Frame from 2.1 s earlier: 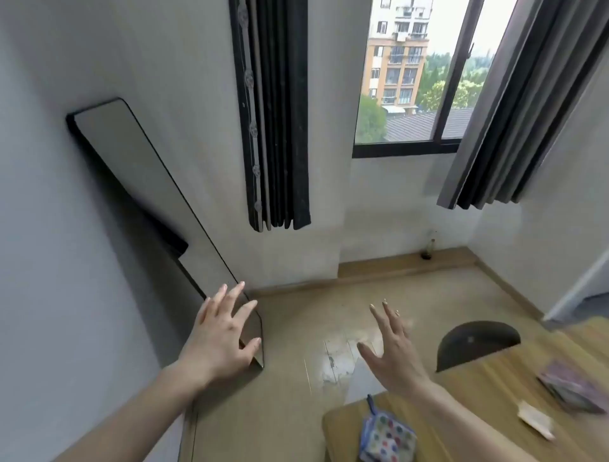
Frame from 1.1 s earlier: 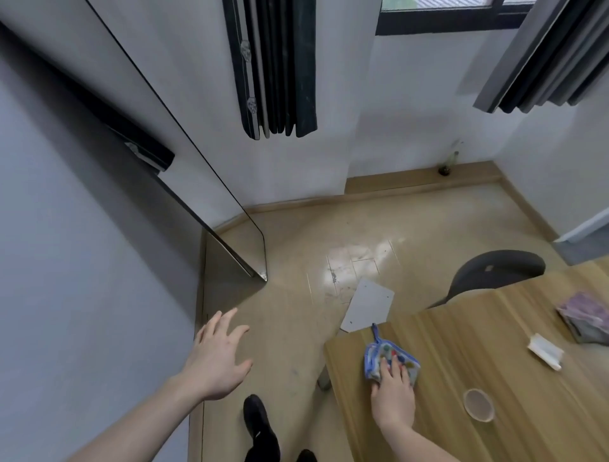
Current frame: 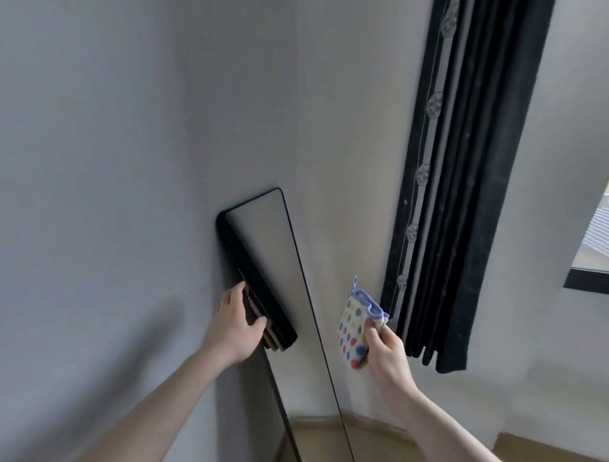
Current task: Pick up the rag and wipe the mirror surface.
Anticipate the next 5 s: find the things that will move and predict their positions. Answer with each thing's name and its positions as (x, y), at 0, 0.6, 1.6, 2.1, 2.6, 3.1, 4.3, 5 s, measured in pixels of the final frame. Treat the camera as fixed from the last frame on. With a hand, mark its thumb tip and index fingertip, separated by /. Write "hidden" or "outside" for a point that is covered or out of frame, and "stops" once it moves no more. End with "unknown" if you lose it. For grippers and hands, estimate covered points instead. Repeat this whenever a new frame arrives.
polka-dot rag with blue trim: (360, 326) (289, 217) (244, 198) (243, 198) (240, 198) (266, 188) (263, 191) (275, 187)
left hand: (262, 315)/(241, 281) (241, 271)/(229, 248) (234, 250)/(230, 232) (237, 245)/(229, 229) (224, 240)/(220, 213) (224, 236)/(218, 215) (217, 238)/(216, 213) (218, 238)/(215, 210)
right hand: (366, 322)/(353, 317) (290, 219)/(285, 231) (241, 215)/(237, 196) (243, 208)/(235, 198) (240, 211)/(231, 198) (267, 196)/(261, 187) (260, 199)/(253, 186) (271, 190)/(269, 180)

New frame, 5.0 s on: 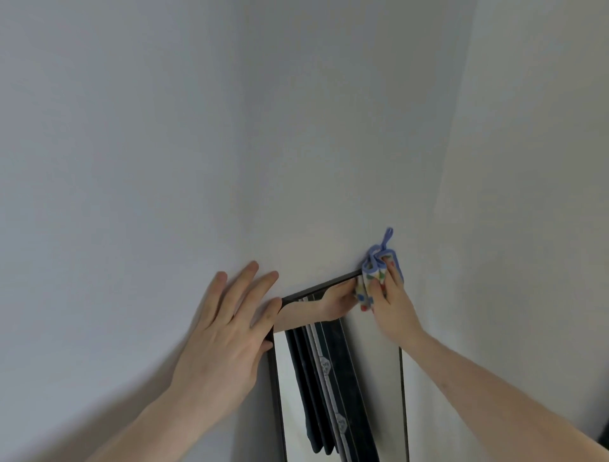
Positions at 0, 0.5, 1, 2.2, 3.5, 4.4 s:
polka-dot rag with blue trim: (381, 271) (365, 277) (330, 292) (391, 274) (349, 300) (315, 316)
right hand: (373, 274)/(377, 254) (358, 283)/(360, 260) (324, 306)/(322, 276) (374, 273)/(388, 263) (340, 315)/(350, 285) (297, 343)/(312, 300)

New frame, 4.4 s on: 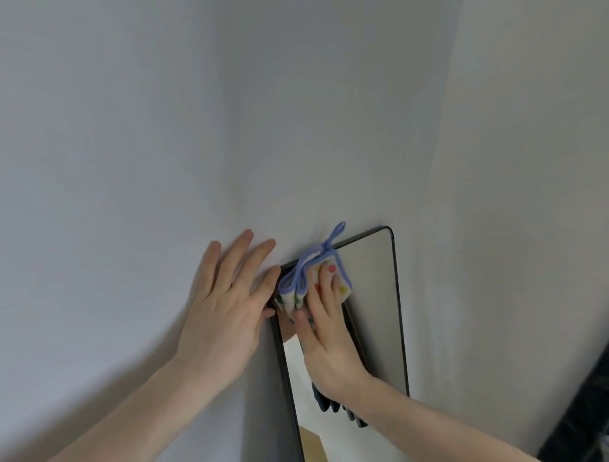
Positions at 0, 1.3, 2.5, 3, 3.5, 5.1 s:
polka-dot rag with blue trim: (315, 280) (389, 261) (309, 310) (379, 276) (357, 288) (391, 280)
right hand: (298, 307)/(310, 265) (375, 271)/(384, 267) (291, 344)/(308, 297) (363, 294)/(370, 284) (346, 304)/(352, 274) (376, 292)/(385, 282)

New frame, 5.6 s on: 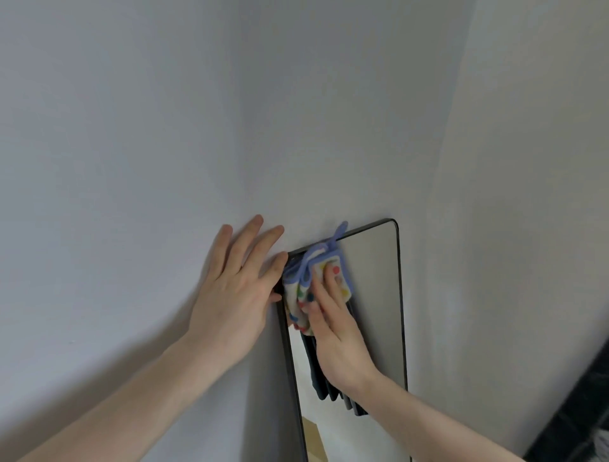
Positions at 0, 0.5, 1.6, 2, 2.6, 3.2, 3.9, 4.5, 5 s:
polka-dot rag with blue trim: (318, 282) (344, 314) (318, 271) (341, 271) (367, 285) (378, 293) (306, 344) (303, 334) (353, 325)
left hand: (266, 293)/(272, 253) (269, 294)/(270, 254) (267, 293)/(272, 252) (267, 296)/(269, 254) (267, 292)/(271, 251) (267, 292)/(270, 251) (245, 290)/(267, 254) (242, 291)/(267, 255) (236, 292)/(269, 253)
right hand: (309, 300)/(312, 268) (337, 336)/(350, 301) (308, 293)/(311, 260) (332, 290)/(347, 258) (356, 302)/(367, 271) (363, 304)/(380, 273) (280, 363)/(300, 340) (278, 354)/(301, 325) (338, 336)/(361, 307)

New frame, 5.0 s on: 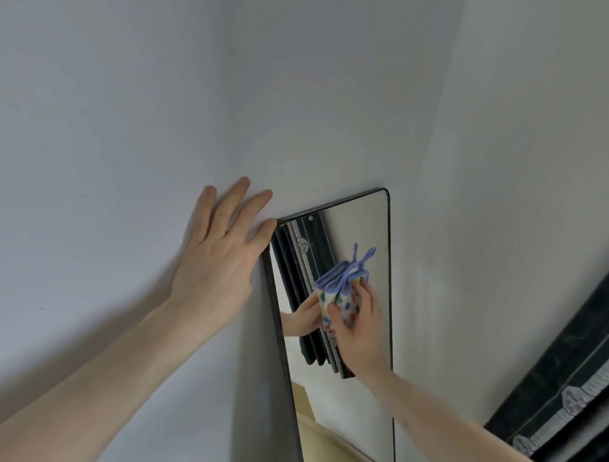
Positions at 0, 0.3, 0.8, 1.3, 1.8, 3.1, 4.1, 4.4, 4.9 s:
polka-dot rag with blue trim: (344, 292) (382, 252) (338, 241) (356, 242) (382, 266) (289, 264) (299, 335) (351, 298) (378, 234)
left hand: (223, 258)/(257, 219) (231, 258)/(258, 219) (231, 255)/(257, 218) (232, 256)/(258, 217) (239, 256)/(259, 218) (233, 260)/(256, 222) (227, 257)/(258, 220) stops
right hand: (329, 303)/(352, 275) (371, 253)/(380, 238) (329, 251)/(342, 222) (350, 253)/(360, 226) (372, 267)/(384, 257) (265, 281)/(294, 253) (278, 359)/(304, 321) (341, 313)/(364, 288) (368, 238)/(384, 214)

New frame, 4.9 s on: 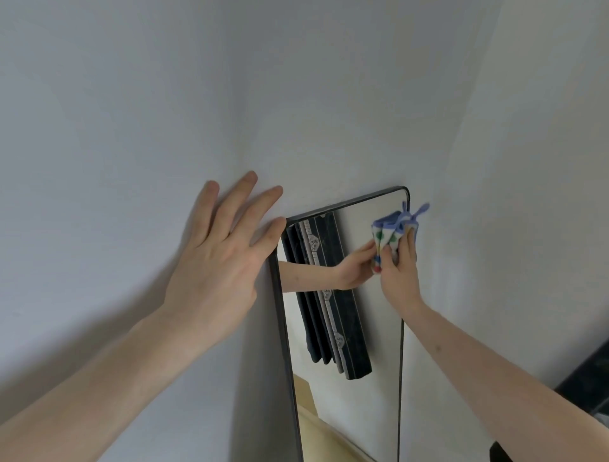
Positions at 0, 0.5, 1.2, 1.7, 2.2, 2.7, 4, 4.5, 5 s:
polka-dot rag with blue trim: (395, 237) (390, 310) (294, 329) (294, 320) (302, 380) (383, 294) (295, 364) (300, 388) (304, 367)
right hand: (384, 241)/(403, 216) (383, 310)/(394, 302) (273, 348)/(305, 312) (272, 340)/(300, 300) (279, 404)/(308, 367) (377, 306)/(393, 281) (278, 377)/(304, 349) (281, 404)/(309, 371) (284, 389)/(309, 351)

